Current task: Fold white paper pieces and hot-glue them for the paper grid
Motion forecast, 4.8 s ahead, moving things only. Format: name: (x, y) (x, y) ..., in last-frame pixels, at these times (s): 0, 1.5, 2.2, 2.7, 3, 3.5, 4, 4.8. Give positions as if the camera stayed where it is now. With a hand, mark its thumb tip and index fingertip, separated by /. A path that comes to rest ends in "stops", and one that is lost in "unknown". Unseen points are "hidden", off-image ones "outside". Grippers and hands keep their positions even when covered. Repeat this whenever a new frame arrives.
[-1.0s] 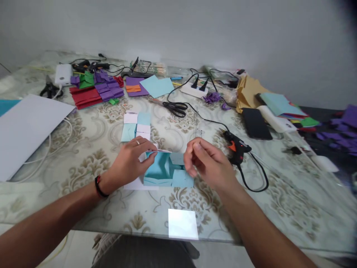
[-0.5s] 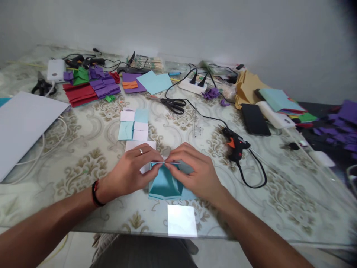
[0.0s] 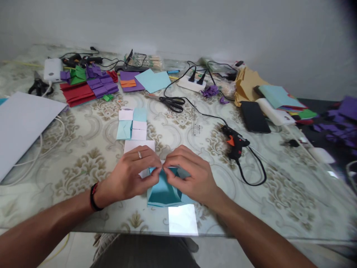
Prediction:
light blue and white folded paper grid module: (167, 186) (166, 189) (167, 181) (169, 167) (167, 164) (165, 159) (165, 164) (164, 170)
left hand: (161, 168)/(163, 173) (160, 168)/(164, 172) (155, 159)/(159, 162) (153, 156)/(157, 137) (156, 157)/(154, 132) (158, 158)/(155, 142) (155, 159)/(161, 145) (151, 152)/(154, 151)
right hand: (165, 165)/(165, 170) (166, 167)/(165, 171) (170, 159)/(168, 161) (178, 146)/(177, 147) (172, 150)/(168, 152) (165, 156)/(160, 146) (163, 160)/(160, 144) (158, 166)/(163, 156)

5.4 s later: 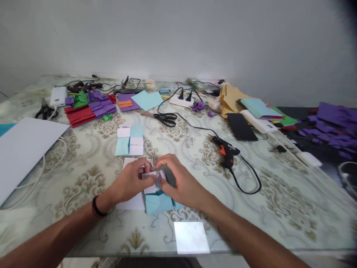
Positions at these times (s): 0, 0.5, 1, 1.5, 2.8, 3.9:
light blue and white folded paper grid module: (161, 191) (162, 186) (161, 189) (163, 189) (165, 185) (161, 182)
left hand: (153, 177)/(147, 175) (147, 173)/(150, 169) (155, 184)/(155, 178) (150, 184)/(148, 181) (150, 187)/(153, 170) (157, 174)/(157, 174)
right hand: (165, 181)/(157, 170) (170, 171)/(161, 163) (160, 179)/(154, 172) (165, 178)/(162, 175) (174, 182)/(166, 154) (174, 155)/(170, 147)

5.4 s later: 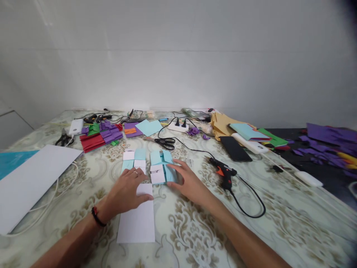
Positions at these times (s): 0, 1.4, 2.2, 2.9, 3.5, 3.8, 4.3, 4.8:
light blue and white folded paper grid module: (163, 166) (156, 155) stops
small white paper sheet: (137, 213) (141, 216) (153, 197) (154, 183) (152, 178) (153, 178) (159, 171) (167, 158)
left hand: (149, 196)/(149, 182) (142, 194)/(150, 177) (148, 181)/(146, 180) (144, 173)/(139, 172) (141, 170)/(140, 167) (144, 171)/(140, 168) (149, 176)/(146, 174) (146, 181)/(144, 170)
right hand: (169, 182)/(167, 167) (167, 183)/(161, 183) (164, 187)/(164, 195) (180, 166)/(175, 159) (163, 201)/(157, 192) (166, 197)/(158, 179) (172, 180)/(165, 175) (178, 168)/(173, 164)

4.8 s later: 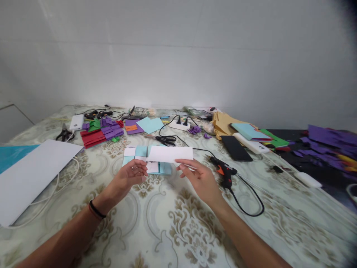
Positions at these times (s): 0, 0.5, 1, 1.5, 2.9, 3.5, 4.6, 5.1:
small white paper sheet: (169, 155) (162, 171) (160, 176) (160, 176) (191, 102) (182, 123) stops
left hand: (147, 178)/(145, 166) (150, 186)/(142, 149) (152, 182)/(148, 189) (153, 181)/(153, 168) (190, 104)/(177, 132) (172, 95)/(171, 102) (166, 87)/(166, 105) (165, 91)/(172, 70)
right hand: (180, 165)/(174, 161) (174, 181)/(168, 172) (172, 186)/(167, 185) (170, 176)/(173, 184) (186, 73)/(182, 77) (175, 93)/(160, 99) (179, 85)/(174, 98) (180, 84)/(175, 99)

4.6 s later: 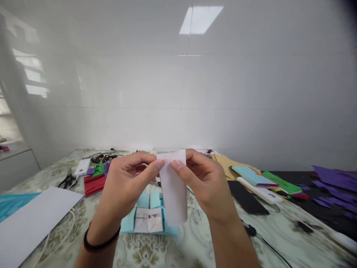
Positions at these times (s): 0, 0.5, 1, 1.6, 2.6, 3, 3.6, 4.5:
small white paper sheet: (173, 187) (175, 187) (173, 183) (173, 184) (179, 193) (172, 183) (173, 180) (168, 170)
left hand: (164, 160)/(164, 172) (163, 162)/(166, 150) (159, 156)/(161, 147) (161, 157)/(162, 148) (167, 162)/(173, 155) (161, 156)/(164, 149) (165, 163)/(164, 144) (160, 158)/(157, 137)
right hand: (171, 160)/(169, 167) (172, 160)/(170, 167) (170, 158)/(167, 161) (170, 157)/(169, 160) (179, 151)/(179, 159) (174, 155)/(175, 163) (176, 154)/(176, 161) (170, 160)/(176, 168)

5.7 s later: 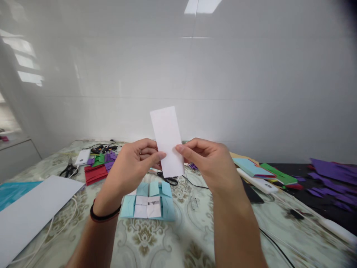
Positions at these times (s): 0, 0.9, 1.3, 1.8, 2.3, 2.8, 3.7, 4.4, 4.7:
small white paper sheet: (168, 142) (160, 133) (158, 130) (151, 134) (162, 146) (165, 158) (162, 170) (137, 149) (157, 158)
left hand: (168, 153)/(163, 154) (163, 151)/(161, 146) (160, 147)/(156, 143) (152, 139)/(149, 143) (157, 144)/(154, 148) (161, 145)/(159, 149) (165, 152)/(164, 160) (122, 128)/(120, 133) (160, 148)/(160, 152)
right hand: (174, 145)/(177, 153) (172, 146)/(176, 157) (171, 146)/(173, 157) (169, 149)/(170, 157) (171, 147)/(173, 150) (170, 151)/(172, 155) (164, 155)/(165, 161) (181, 144)/(181, 147) (165, 152)/(164, 155)

